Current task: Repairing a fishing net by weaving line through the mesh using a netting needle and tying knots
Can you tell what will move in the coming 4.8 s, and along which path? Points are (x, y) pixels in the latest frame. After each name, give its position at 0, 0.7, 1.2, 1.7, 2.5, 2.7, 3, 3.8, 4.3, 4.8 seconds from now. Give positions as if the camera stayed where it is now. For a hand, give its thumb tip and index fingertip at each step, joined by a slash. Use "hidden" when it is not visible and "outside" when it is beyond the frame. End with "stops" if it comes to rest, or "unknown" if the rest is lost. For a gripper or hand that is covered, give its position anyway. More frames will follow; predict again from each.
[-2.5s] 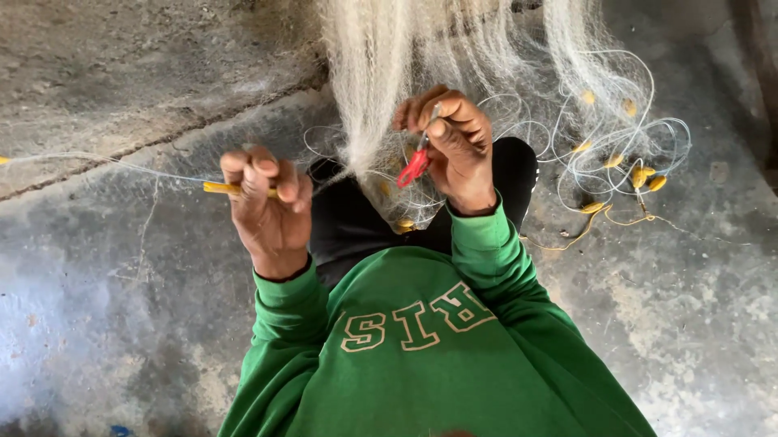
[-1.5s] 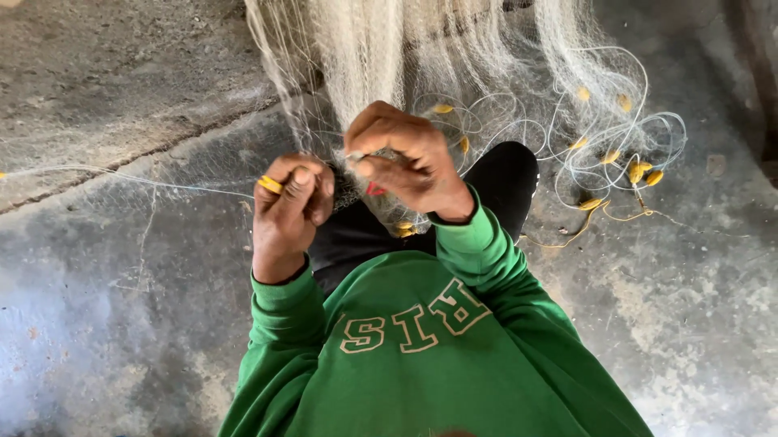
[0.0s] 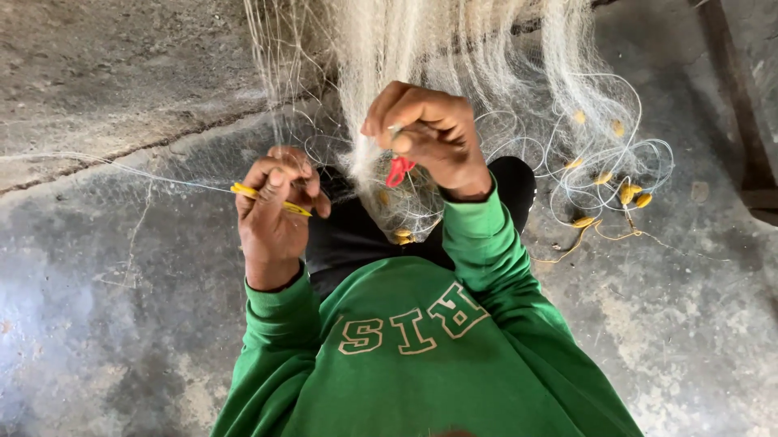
yellow netting needle: (270, 199) (256, 197) (252, 194) (261, 189) (269, 204) stops
small metal snips with red handle: (399, 160) (414, 155) (408, 152) (416, 150) (402, 157) (417, 148) (391, 162) (346, 171) (339, 165) (332, 164)
white fishing net: (377, 79) (363, 86) (358, 83) (364, 72) (355, 71) (356, 69) (360, 73) (356, 73) stops
left hand: (281, 174)/(298, 180) (238, 176)/(248, 182) (221, 173)/(234, 176) (226, 173)/(242, 172) (247, 191)/(267, 182) (249, 189)/(268, 179) (251, 185)/(270, 176) (240, 189)/(260, 181) stops
right hand: (391, 144)/(389, 141) (428, 120)/(420, 125) (413, 120)/(407, 125) (422, 124)/(413, 128) (409, 138)/(401, 139) (411, 136)/(401, 138) (379, 153)/(388, 154) (331, 167)/(331, 168) (329, 165)/(325, 164) (324, 162)/(314, 162)

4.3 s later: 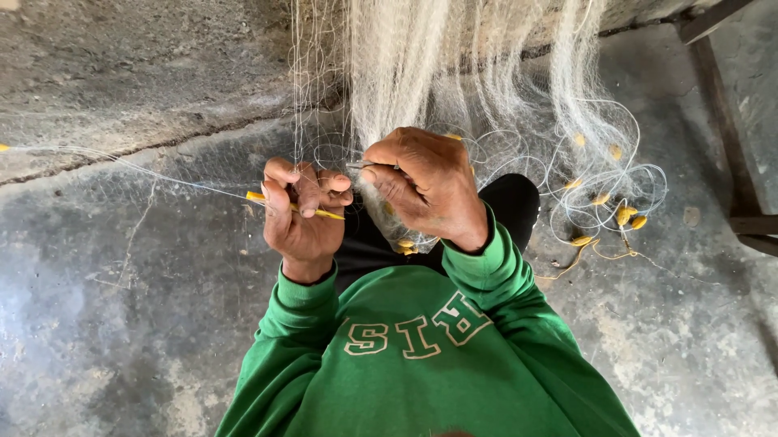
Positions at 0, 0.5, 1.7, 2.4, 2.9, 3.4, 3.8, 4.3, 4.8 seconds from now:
yellow netting needle: (293, 206) (293, 205) (312, 181) (327, 180) (327, 181) (329, 184) (330, 184) (326, 183) (319, 187)
small metal snips with red handle: (377, 168) (372, 166) (398, 169) (425, 162) (420, 166) (423, 165) (429, 169) (428, 168) (435, 161)
white fishing net: (387, 83) (384, 83) (386, 110) (390, 115) (388, 118) (393, 120) (396, 121) (393, 124) (394, 127)
left hand: (266, 188)/(289, 181) (268, 186)/(290, 179) (300, 160)/(327, 153) (319, 158)/(349, 154) (319, 160)/(350, 155) (322, 163)/(352, 156) (321, 161)/(352, 158) (315, 159)/(348, 155) (303, 162)/(339, 157)
right hand: (368, 166)/(364, 166) (365, 163)/(354, 163) (377, 170)/(383, 166) (395, 173)/(402, 163) (394, 173)/(400, 164) (399, 170)/(407, 165) (400, 172)/(409, 164) (401, 169)/(402, 167) (415, 165)/(423, 163)

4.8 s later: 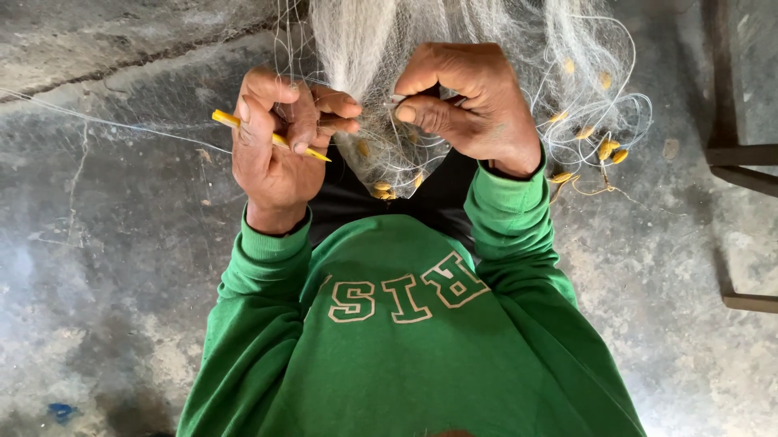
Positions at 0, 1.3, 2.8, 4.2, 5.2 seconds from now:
yellow netting needle: (270, 137) (231, 156) (232, 160) (242, 152) (259, 130)
small metal snips with red handle: (416, 101) (368, 97) hidden (338, 131) (523, 342)
white fishing net: (362, 53) (338, 58) (342, 59) (341, 52) outside
left hand: (243, 104)/(293, 97) (203, 129)/(241, 118) (194, 139)/(239, 129) (218, 124)/(258, 118) (209, 96)/(262, 92)
right hand: (391, 106)/(401, 103) (340, 113)/(352, 105) (416, 107)/(400, 109) (318, 145)/(342, 127) (584, 411)/(534, 379)

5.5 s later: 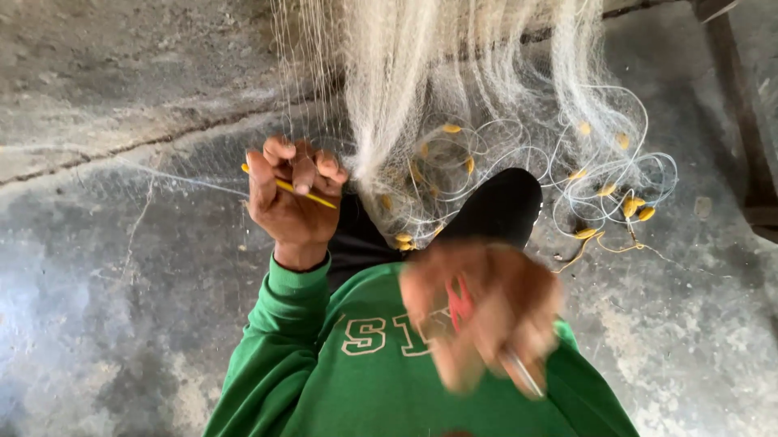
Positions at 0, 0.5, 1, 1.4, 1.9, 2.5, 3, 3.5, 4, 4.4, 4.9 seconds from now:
yellow netting needle: (288, 187) (285, 193) (283, 183) (268, 163) (271, 130) (268, 141) (250, 179) (266, 164) stops
small metal snips with red handle: (480, 333) (435, 198) (439, 188) (430, 190) (427, 194) (433, 190) (428, 188) (375, 147) (358, 142) (372, 142) (365, 138)
white fishing net: (384, 85) (379, 70) (389, 54) (390, 43) (390, 24) (380, 29) (378, 31) (390, 30) (388, 32) (386, 31) (382, 25)
left hand: (253, 161)/(292, 157) (251, 170)/(284, 159) (286, 160)/(286, 146) (253, 136)/(259, 121) (323, 131)/(322, 130) (251, 120)/(271, 130) (245, 170)/(264, 172) (249, 154)/(274, 159) stops
right hand: (523, 358)/(504, 340) (434, 183)/(424, 192) (434, 172)/(427, 181) (416, 173)/(414, 183) (404, 173)/(408, 183) (416, 166)/(420, 178) (420, 166)/(422, 171) (368, 153)/(372, 154) (354, 136)/(349, 141) (365, 139)/(360, 145) (349, 130)/(340, 135)

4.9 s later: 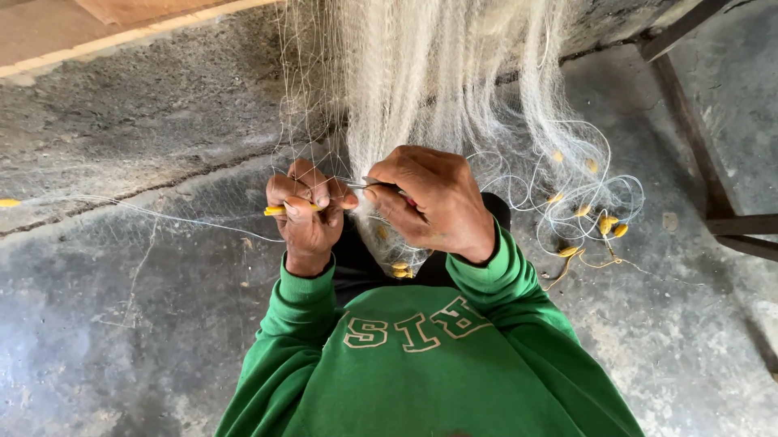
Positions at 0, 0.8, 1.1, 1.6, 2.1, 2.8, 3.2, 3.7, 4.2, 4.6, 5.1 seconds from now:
yellow netting needle: (294, 209) (292, 207) (288, 204) (301, 198) (301, 194) (298, 196) (298, 200) (303, 195) (288, 194) (265, 196) (243, 204)
small metal snips with red handle: (387, 189) (370, 186) (380, 202) (370, 199) (369, 194) (366, 192) (369, 189) (402, 181) (401, 187) (465, 195) (495, 186)
white fishing net: (389, 95) (377, 102) (376, 110) (379, 110) (378, 111) (377, 114) (378, 114) (383, 108) (390, 99) (392, 108) (389, 113)
left hand: (285, 202)/(302, 201) (285, 198)/(302, 200) (280, 193)/(296, 197) (292, 183)/(306, 189) (292, 177)/(306, 182) (292, 178)/(306, 183) (295, 181)/(309, 186) (295, 173)/(309, 182) (278, 175)/(292, 181) (252, 173)/(262, 173) (240, 181)/(241, 174)
right hand: (373, 183)/(367, 188) (369, 182)/(360, 191) (374, 202)/(375, 204) (363, 200)/(363, 201) (367, 193)/(363, 198) (360, 195)/(362, 195) (361, 192)/(364, 195) (393, 182)/(389, 182) (386, 181)/(389, 186) (473, 188)/(456, 192) (528, 163)/(511, 170)

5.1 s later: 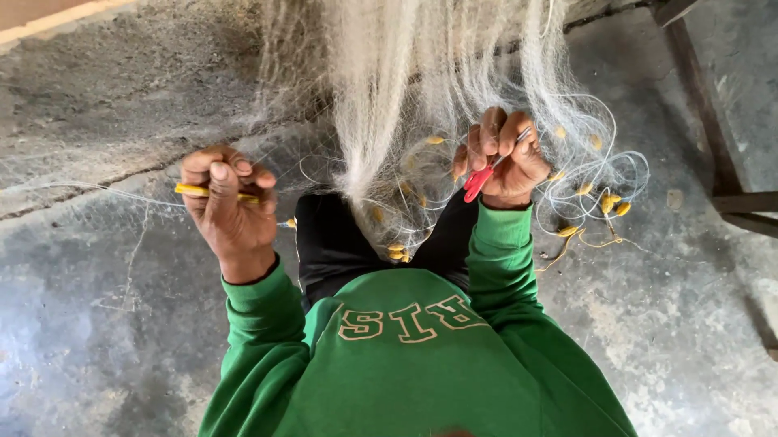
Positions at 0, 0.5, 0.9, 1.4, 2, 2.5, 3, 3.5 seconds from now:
yellow netting needle: (219, 194) (198, 197) (195, 200) (191, 202) (220, 181) (314, 168) (273, 152) (329, 138)
small metal snips with red handle: (489, 171) (459, 179) (447, 184) (447, 187) (434, 216) (398, 230) (432, 243) (418, 239)
white fishing net: (371, 92) (375, 92) (373, 94) (373, 95) (394, 92) stops
left hand: (214, 170)/(214, 162) (180, 167)/(182, 171) (177, 174)/(178, 173) (175, 175)/(174, 170) (201, 144)/(201, 154) (347, 147)/(353, 133) (309, 136)/(303, 126) (361, 132)/(371, 114)
right hand: (524, 146)/(506, 154) (481, 163)/(464, 171) (466, 168)/(451, 176) (465, 172)/(449, 177) (441, 209)/(422, 210) (396, 232)/(387, 233) (441, 243)/(424, 238) (425, 235)/(409, 234)

